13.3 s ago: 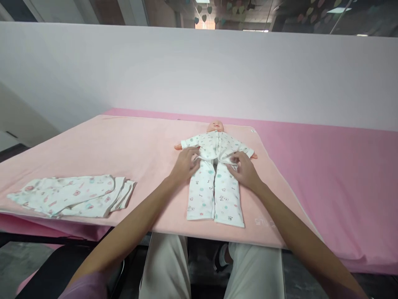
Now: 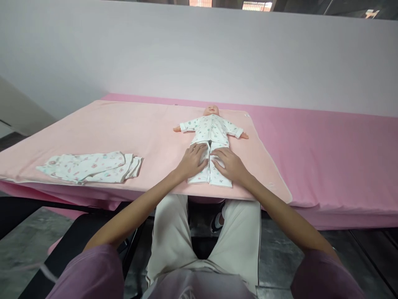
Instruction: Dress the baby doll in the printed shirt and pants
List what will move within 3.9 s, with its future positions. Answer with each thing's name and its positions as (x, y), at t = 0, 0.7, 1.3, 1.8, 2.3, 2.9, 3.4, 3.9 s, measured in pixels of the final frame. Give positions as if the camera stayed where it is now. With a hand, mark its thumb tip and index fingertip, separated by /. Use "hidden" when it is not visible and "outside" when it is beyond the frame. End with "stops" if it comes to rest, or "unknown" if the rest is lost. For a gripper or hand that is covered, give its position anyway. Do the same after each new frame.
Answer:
white printed baby pants: (210, 162) (211, 160) (212, 159) (212, 159) (216, 151) (211, 161) stops
left hand: (207, 159)/(210, 148) (208, 171)/(196, 175) (209, 176)/(196, 179) (204, 167)/(200, 172) (198, 156)/(198, 161) (203, 187)/(197, 170) (163, 271)/(169, 255) (114, 252)/(107, 259)
right hand: (214, 160)/(210, 157) (216, 168)/(224, 172) (215, 174)/(225, 173) (220, 164)/(220, 164) (229, 151)/(227, 148) (228, 178)/(238, 162) (233, 223)/(230, 216) (235, 223)/(234, 217)

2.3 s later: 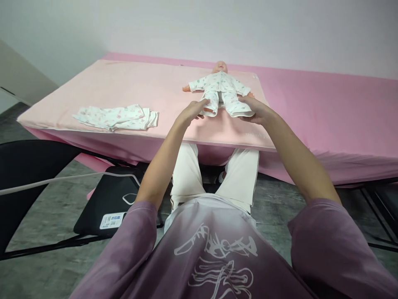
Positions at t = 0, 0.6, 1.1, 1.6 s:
white printed baby pants: (224, 102) (219, 113) stops
left hand: (210, 100)/(208, 109) (213, 130)/(207, 117) (186, 181)/(190, 170) (141, 189)/(136, 193)
right hand: (236, 100)/(235, 99) (234, 126)/(243, 112) (236, 161)/(234, 154) (237, 164)/(236, 161)

